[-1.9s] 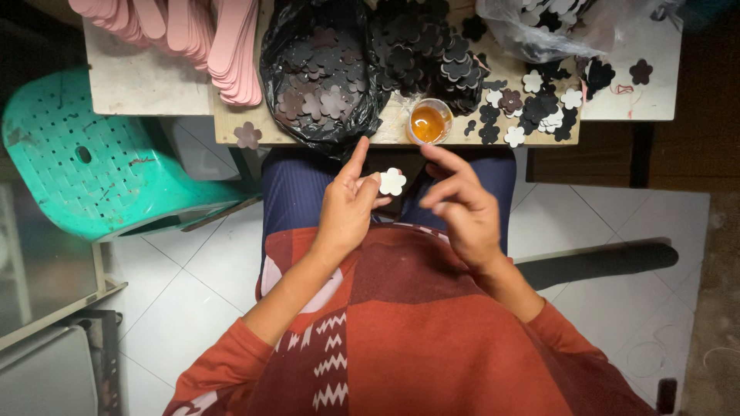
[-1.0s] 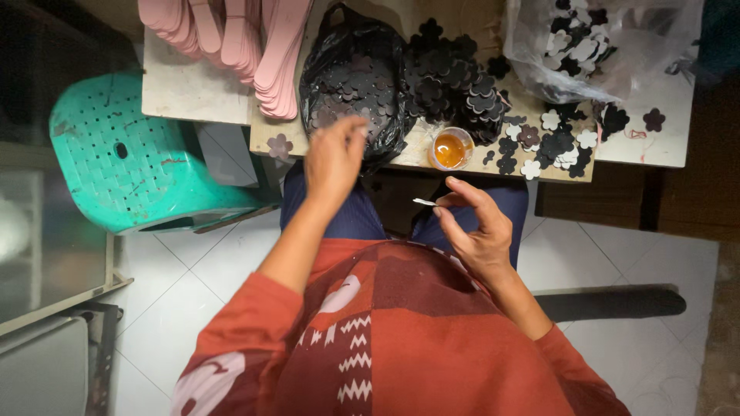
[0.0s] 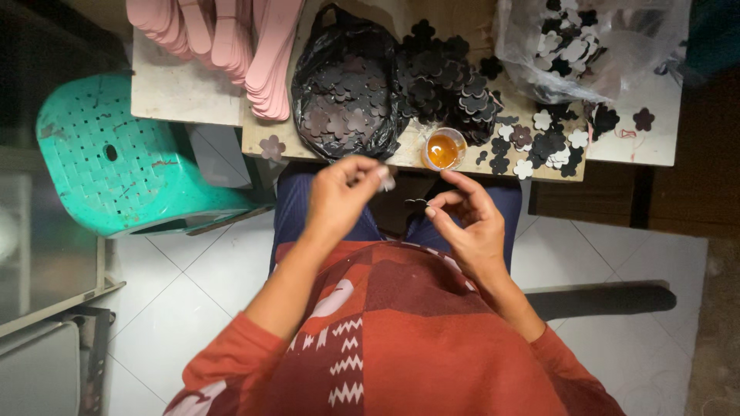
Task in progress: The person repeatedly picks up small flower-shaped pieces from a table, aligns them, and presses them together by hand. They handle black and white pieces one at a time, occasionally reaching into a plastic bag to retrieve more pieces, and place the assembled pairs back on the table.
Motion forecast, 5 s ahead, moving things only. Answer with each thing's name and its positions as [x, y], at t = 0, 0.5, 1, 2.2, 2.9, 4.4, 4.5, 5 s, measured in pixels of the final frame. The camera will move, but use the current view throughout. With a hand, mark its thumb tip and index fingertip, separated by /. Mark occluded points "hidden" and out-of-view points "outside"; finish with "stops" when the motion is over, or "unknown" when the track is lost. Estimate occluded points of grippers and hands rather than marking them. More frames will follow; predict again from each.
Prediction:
black-and-white flower cutout: [416, 201] [420, 207] [408, 220] [408, 226] [411, 219] [405, 211] stops
dark brown flower cutout: [385, 179] [404, 202] [403, 220] hidden hidden hidden hidden hidden
left hand: [381, 174]/[379, 169] [393, 198]/[404, 189] [389, 193]/[408, 201] [396, 204]/[410, 202] [407, 223]/[408, 193] [399, 220]/[394, 186] stops
right hand: [430, 212]/[445, 173] [436, 208]/[443, 173] [427, 219]/[432, 176] [423, 221]/[429, 176] [422, 221]/[431, 174] [418, 213]/[444, 165] [418, 214]/[444, 166] [410, 215]/[432, 167]

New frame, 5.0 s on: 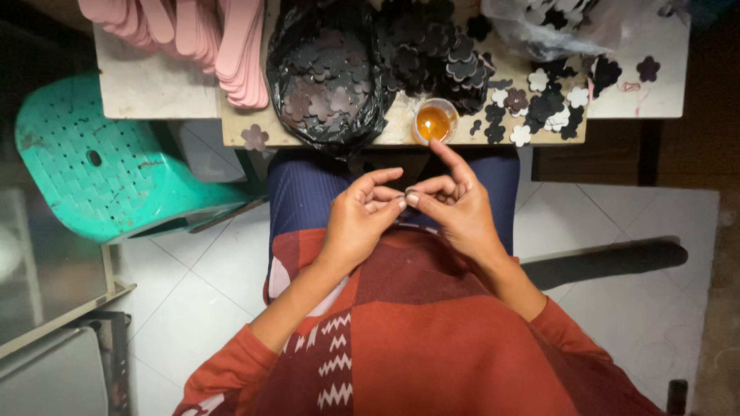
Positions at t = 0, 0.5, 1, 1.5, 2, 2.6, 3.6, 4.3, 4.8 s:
black-and-white flower cutout: [520, 135] [520, 135] [520, 135] [520, 135] [520, 135] [520, 135] [517, 136] [513, 152] [416, 178]
left hand: [400, 203]/[398, 173] [398, 194]/[396, 167] [394, 182]/[391, 163] [365, 149]/[365, 132] [384, 141]/[379, 137] [388, 198]/[391, 187] [396, 204]/[399, 192] [410, 199]/[416, 189] [406, 184]/[409, 164]
right hand: [415, 198]/[434, 145] [407, 203]/[429, 146] [407, 192]/[422, 137] [468, 60]/outside [552, 129]/[601, 93] [521, 147]/[560, 108] [504, 146]/[550, 95] [520, 145]/[563, 115] [426, 200]/[455, 153]

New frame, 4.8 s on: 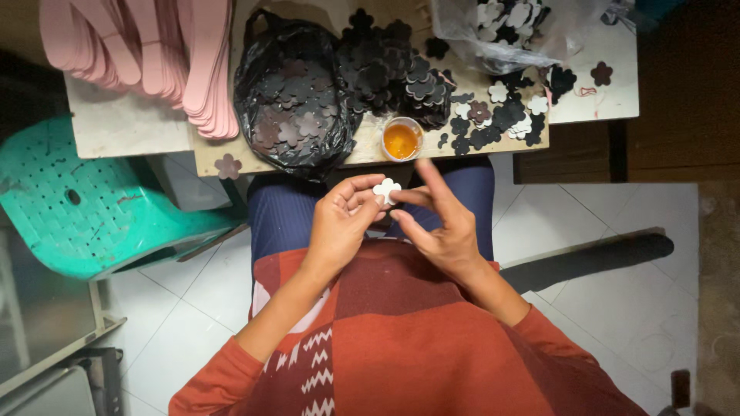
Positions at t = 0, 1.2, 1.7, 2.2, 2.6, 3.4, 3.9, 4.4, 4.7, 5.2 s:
black-and-white flower cutout: [386, 191] [383, 200] [387, 205] [392, 194] [404, 196] [388, 200] [393, 200] [389, 201] [391, 201] [380, 201]
dark brown flower cutout: hidden hidden hidden hidden hidden hidden hidden hidden [291, 104] [339, 186]
left hand: [381, 197]/[384, 178] [372, 197]/[372, 172] [378, 201]/[380, 176] [307, 105]/[308, 99] [307, 82]/[305, 70] [277, 116]/[272, 107] [321, 122]/[313, 109] [320, 120]/[314, 99] [297, 97]/[292, 92] [332, 174]/[339, 169]
right hand: [399, 211]/[420, 165] [430, 194]/[421, 177] [401, 205]/[412, 177] [410, 198]/[423, 164] [422, 199]/[438, 163] [406, 201]/[418, 164] [411, 203]/[423, 165] [407, 202]/[416, 165] [409, 202]/[419, 167] [399, 205]/[417, 157]

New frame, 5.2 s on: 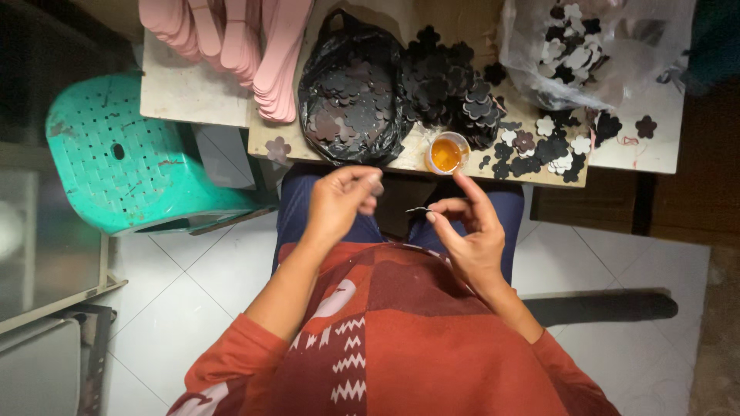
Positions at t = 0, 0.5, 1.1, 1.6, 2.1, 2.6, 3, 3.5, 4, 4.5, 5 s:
black-and-white flower cutout: [416, 209] [420, 215] [408, 236] [405, 240] [405, 240] [406, 224] stops
dark brown flower cutout: [376, 188] [399, 213] [400, 235] hidden hidden hidden hidden hidden hidden hidden hidden
left hand: [372, 176]/[378, 173] [386, 194]/[405, 194] [393, 205]/[406, 205] [393, 204]/[402, 207] [401, 213]/[407, 212] [402, 220]/[394, 183] [404, 218]/[391, 178] [404, 222]/[387, 176] [407, 226]/[391, 179] stops
right hand: [432, 217]/[459, 174] [436, 217]/[454, 176] [423, 231]/[435, 180] [419, 234]/[429, 181] [417, 234]/[430, 181] [430, 221]/[451, 172] [421, 225]/[437, 180] [425, 223]/[440, 180] [427, 220]/[443, 177] [427, 217]/[438, 179] [420, 222]/[432, 184]

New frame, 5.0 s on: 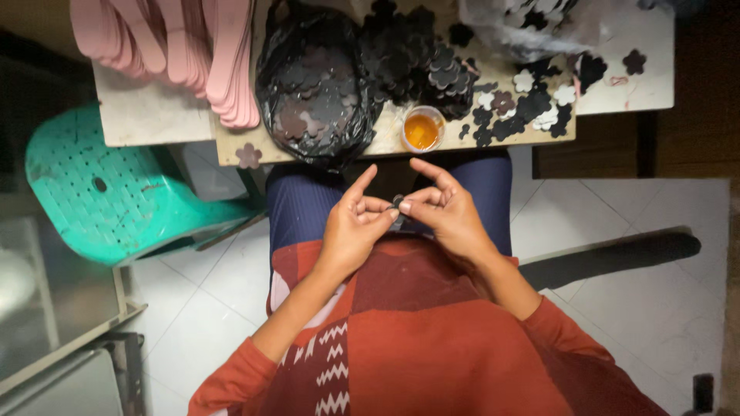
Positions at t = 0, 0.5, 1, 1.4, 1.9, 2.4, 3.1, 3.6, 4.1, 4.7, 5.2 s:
black-and-white flower cutout: hidden hidden hidden hidden hidden [514, 140] [406, 193] [395, 187] [397, 189] [396, 193] [403, 202]
left hand: [393, 213]/[372, 168] [389, 213]/[368, 172] [372, 208]/[363, 178] [377, 207]/[372, 179] [381, 211]/[375, 184] [391, 207]/[389, 179] [387, 187]/[396, 176] [389, 191]/[384, 156] [384, 196]/[381, 159] [383, 196]/[378, 158] [389, 200]/[381, 164]
right hand: [407, 204]/[415, 163] [404, 205]/[412, 159] [413, 73]/[443, 14] [496, 99]/[530, 62] [526, 122]/[575, 80] [515, 136]/[557, 101] [420, 199]/[448, 145] [418, 204]/[416, 174] [414, 206]/[400, 189] [427, 207]/[416, 196] [420, 199]/[426, 166]

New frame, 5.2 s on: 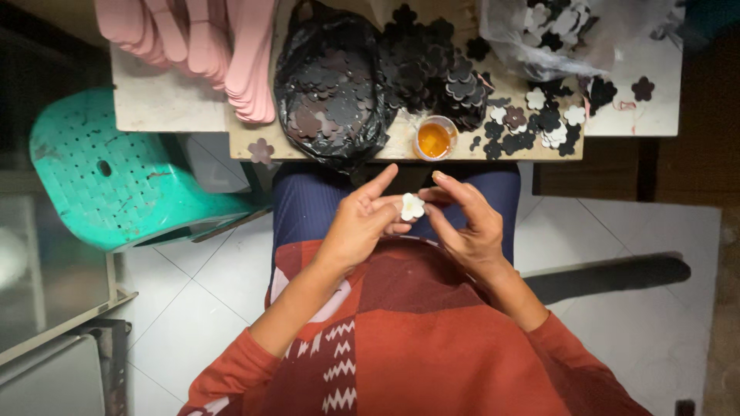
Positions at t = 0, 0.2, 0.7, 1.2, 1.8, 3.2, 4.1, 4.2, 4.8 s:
black-and-white flower cutout: [412, 207] [412, 207] [414, 189] [423, 189] [418, 182] [401, 200] stops
dark brown flower cutout: hidden hidden hidden [344, 57] [373, 170] [395, 199] hidden hidden hidden
left hand: [397, 204]/[391, 168] [398, 204]/[392, 168] [339, 58]/[343, 38] [343, 44]/[337, 46] [369, 169]/[370, 165] [374, 176]/[406, 178] [375, 180]/[403, 179] [376, 180]/[402, 179] [388, 187]/[403, 176]
right hand: [429, 205]/[438, 173] [426, 204]/[443, 167] [432, 196]/[453, 155] [439, 197]/[465, 152] [433, 185]/[454, 135] [420, 199]/[437, 144] [415, 200]/[434, 144] stops

